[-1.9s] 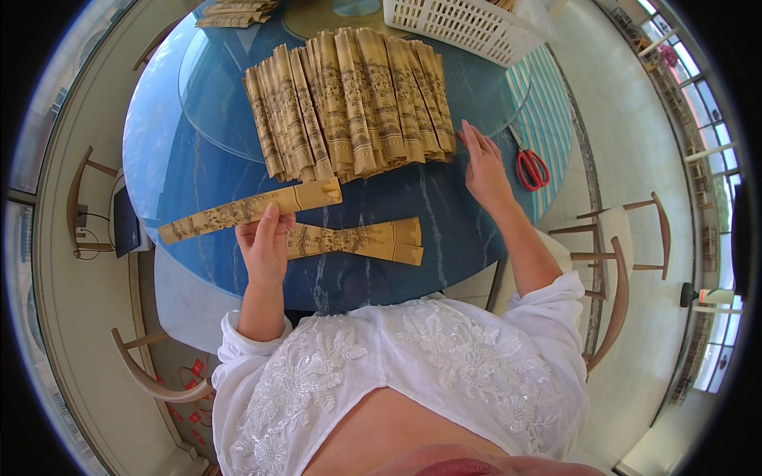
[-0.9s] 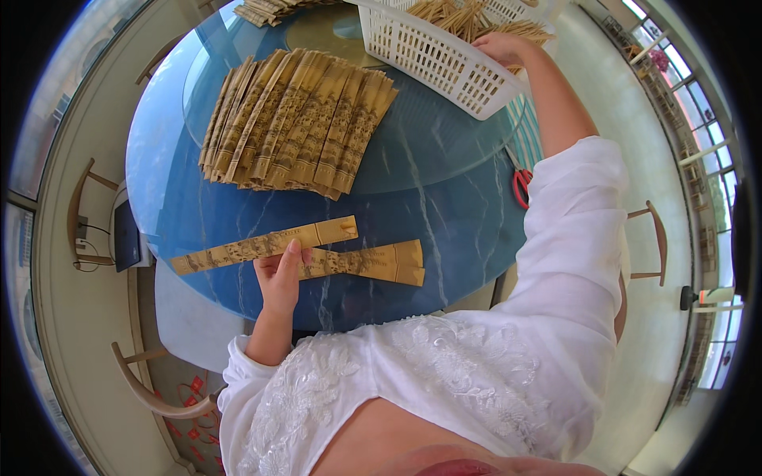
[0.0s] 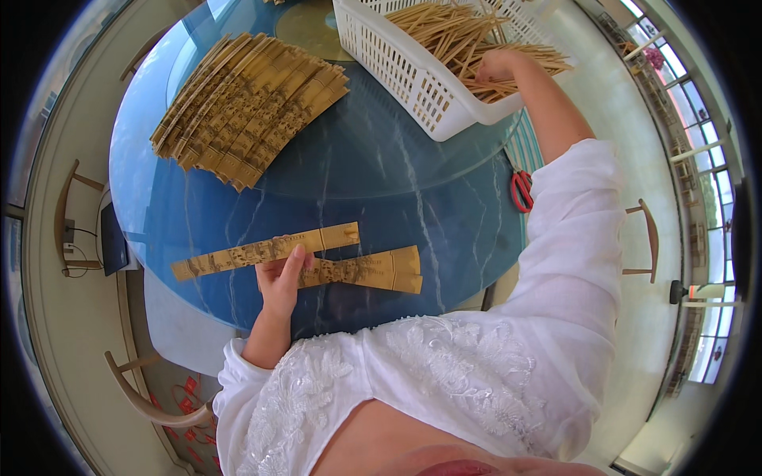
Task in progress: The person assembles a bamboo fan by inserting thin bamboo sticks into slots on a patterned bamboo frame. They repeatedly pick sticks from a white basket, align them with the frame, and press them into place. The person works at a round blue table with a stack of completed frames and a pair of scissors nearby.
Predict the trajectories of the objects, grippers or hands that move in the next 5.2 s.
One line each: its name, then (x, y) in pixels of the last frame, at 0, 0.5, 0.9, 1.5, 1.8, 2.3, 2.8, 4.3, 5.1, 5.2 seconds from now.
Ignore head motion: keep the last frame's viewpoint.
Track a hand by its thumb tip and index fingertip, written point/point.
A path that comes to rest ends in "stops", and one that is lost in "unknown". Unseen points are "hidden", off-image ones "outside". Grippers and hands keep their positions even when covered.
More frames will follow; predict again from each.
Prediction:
printed tan paper chopstick sleeve: (267, 250) (271, 250) (275, 251) (275, 242) (277, 242) (285, 242) (268, 230) (319, 239) stops
thin bamboo chopstick: hidden hidden hidden (538, 4) (466, 221) (451, 243) (409, 248) hidden hidden hidden
left hand: (297, 249)/(299, 244) (299, 247)/(305, 245) (307, 248)/(312, 245) (306, 241)/(315, 240) (309, 241)/(319, 242) (320, 251)/(330, 247) (305, 240)/(315, 236) (343, 258)/(356, 257) (339, 253)/(351, 255) (338, 252)/(350, 253)
right hand: (478, 82)/(480, 79) (465, 76)/(459, 73) (459, 82)/(458, 86) (534, 48)/(524, 26) (478, 228)/(466, 211) (460, 250)/(446, 235) (451, 268)/(435, 235) (407, 303)/(390, 281) (397, 306)/(385, 271) (404, 295)/(393, 270)

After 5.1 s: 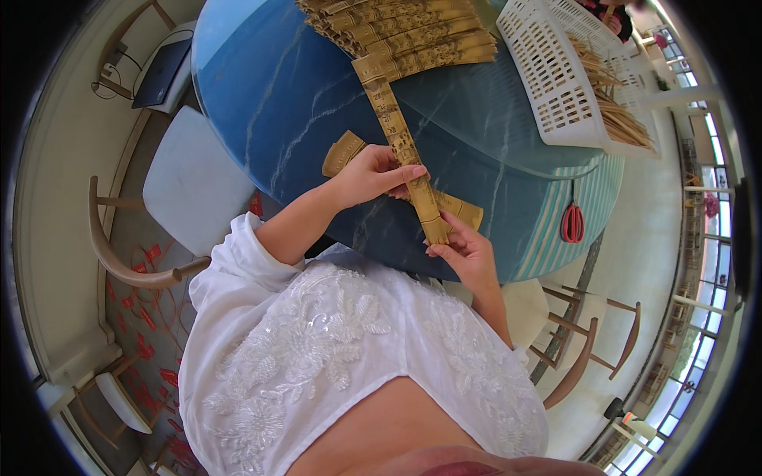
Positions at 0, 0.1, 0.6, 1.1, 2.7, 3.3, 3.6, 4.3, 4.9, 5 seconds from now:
printed tan paper chopstick sleeve: (405, 148) (398, 149) (429, 170) outside hidden hidden hidden hidden hidden hidden
thin bamboo chopstick: hidden hidden hidden hidden hidden hidden hidden hidden (633, 108) (646, 142)
left hand: (421, 169)/(425, 179) (420, 169)/(425, 176) (349, 121)/(354, 128) outside (386, 193)/(402, 171) (388, 198)/(398, 172) (391, 201)/(397, 180) stops
right hand: (435, 248)/(440, 211) (446, 241)/(447, 214) (504, 219)/(503, 205) (493, 207)/(492, 194) (494, 206)/(492, 194) (613, 84)/(616, 80) (561, 87)/(558, 85) (557, 82)/(552, 87) (652, 149)/(646, 137) (655, 182)/(650, 166)

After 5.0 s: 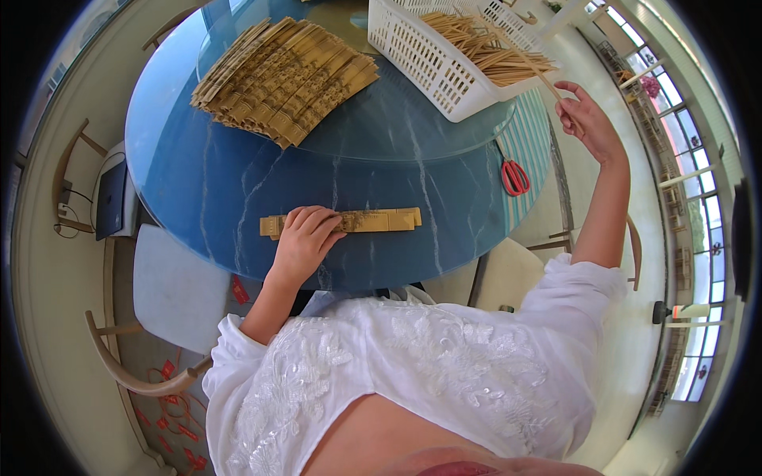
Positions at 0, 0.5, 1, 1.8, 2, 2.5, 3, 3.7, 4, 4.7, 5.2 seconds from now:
printed tan paper chopstick sleeve: (344, 221) (325, 222) (309, 222) (301, 224) (298, 225) (302, 226) (302, 225) (299, 227) (301, 230) (326, 219) (312, 233)
thin bamboo chopstick: (536, 71) (480, 180) (477, 218) (460, 214) (460, 214) (464, 216) (465, 216) (465, 216) (458, 216) (441, 211) (410, 220)
left hand: (341, 233)/(338, 219) (314, 231)/(311, 215) (372, 223)/(377, 212) (373, 224)/(376, 215) (372, 224)/(375, 214) (377, 221)/(375, 216) (377, 218)/(375, 214) (378, 218)/(375, 214) (383, 221)/(380, 215) (357, 222)/(368, 233) (361, 230)/(371, 236)
right hand: (561, 100)/(550, 89) (517, 230)/(508, 211) (534, 219)/(516, 213) (513, 213)/(499, 209) (511, 213)/(496, 209) (512, 215)/(498, 211) (511, 215)/(498, 211) (511, 216)/(497, 211) (503, 214)/(488, 210) (487, 210)/(471, 206) (431, 217)/(414, 204)

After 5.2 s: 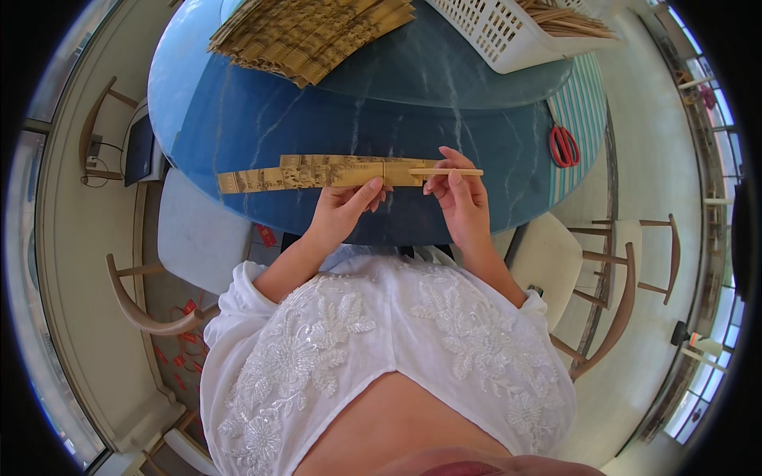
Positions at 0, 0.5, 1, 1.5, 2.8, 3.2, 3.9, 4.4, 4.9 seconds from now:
printed tan paper chopstick sleeve: (321, 176) (327, 178) (322, 186) (308, 148) (298, 141) (301, 143) (310, 142) (312, 140) (318, 130)
thin bamboo chopstick: (436, 171) (422, 185) hidden hidden hidden hidden hidden hidden hidden
thin bamboo chopstick: hidden hidden hidden hidden (570, 5) (499, 121) (474, 126) (420, 138) (415, 160)
left hand: (376, 177)/(388, 185) (379, 188)/(391, 191) (374, 188)/(380, 183) (346, 143)/(347, 156) (327, 130)/(336, 138) (329, 133)/(339, 139) (337, 142)/(348, 143) (344, 143)/(354, 157) (341, 141)/(350, 161)
right hand: (460, 171)/(442, 154) (435, 187)/(418, 165) (412, 176)/(398, 168) (480, 55)/(472, 33) (664, 57)/(656, 46) (609, 135)/(602, 125) (550, 125)/(544, 122) (429, 139)/(430, 137) (436, 159)/(419, 149)

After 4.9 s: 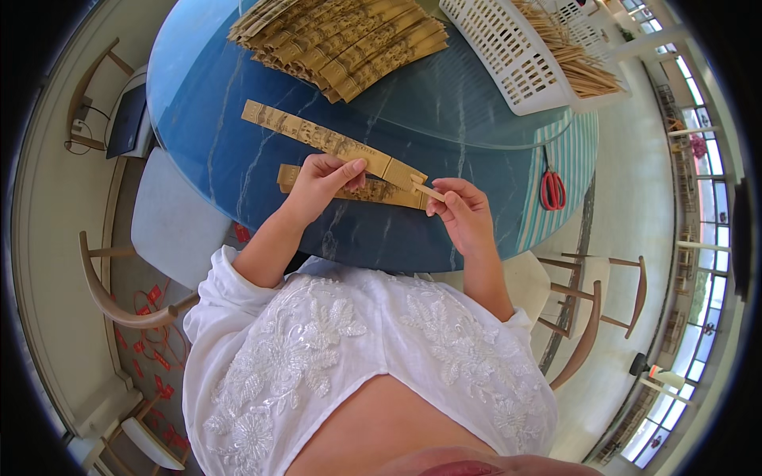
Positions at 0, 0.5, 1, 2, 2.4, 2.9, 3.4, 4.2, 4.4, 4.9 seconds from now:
printed tan paper chopstick sleeve: (337, 144) (336, 147) (339, 141) (380, 168) (400, 188) (382, 99) (325, 13) hidden hidden hidden
printed tan paper chopstick sleeve: (369, 190) (369, 190) (369, 190) (369, 190) (369, 190) (369, 190) (369, 190) (367, 181) (365, 182) (356, 177)
thin bamboo chopstick: (429, 192) (428, 190) (407, 196) hidden hidden hidden hidden hidden hidden hidden
left hand: (360, 160)/(363, 180) (358, 164)/(362, 185) (375, 181)/(381, 191) (312, 137)/(324, 138) (318, 193)/(325, 194) (289, 156)/(299, 152) (257, 35)/(255, 42) (380, 206)/(387, 180) (379, 204)/(384, 181) (382, 194)/(388, 180)
right hand: (449, 194)/(434, 181) (448, 196)/(431, 171) (410, 196)/(397, 173) (470, 208)/(468, 183) (496, 187)/(494, 175) (495, 184)/(494, 170) (477, 183)/(475, 172) (520, 161)/(522, 148) (578, 76)/(580, 65) (514, 66)/(511, 69)

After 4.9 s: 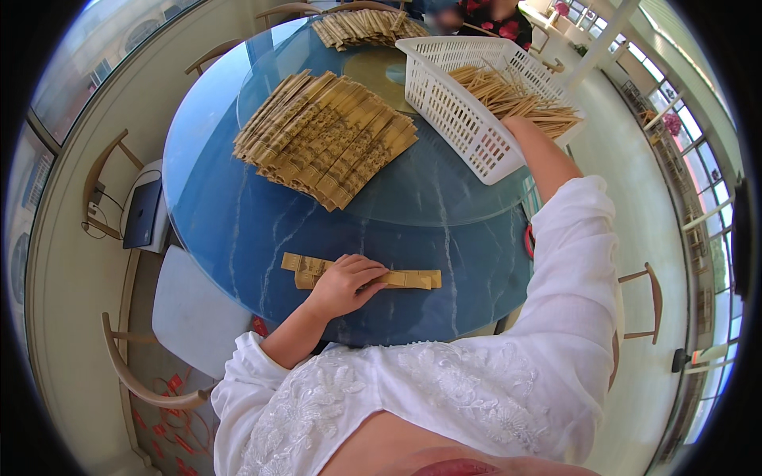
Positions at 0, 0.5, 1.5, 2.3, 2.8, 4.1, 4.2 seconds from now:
printed tan paper chopstick sleeve: (357, 273) (347, 264) (353, 264) (292, 258) (291, 258) (337, 288) (337, 288)
pair of bamboo chopsticks: hidden hidden (552, 98) (379, 270) (399, 269) (482, 276) (482, 276)
left hand: (382, 282)/(385, 270) (375, 272)/(378, 264) (368, 266)/(369, 262) (318, 258)/(323, 253) (316, 254)/(325, 250) (384, 292)/(389, 266) (387, 292)/(391, 268)
right hand: (480, 137)/(478, 139) (483, 127)/(479, 132) (589, 138)/(576, 122) (437, 310)/(426, 292) (466, 305)/(457, 292) (556, 282)/(543, 277) (555, 282)/(543, 276)

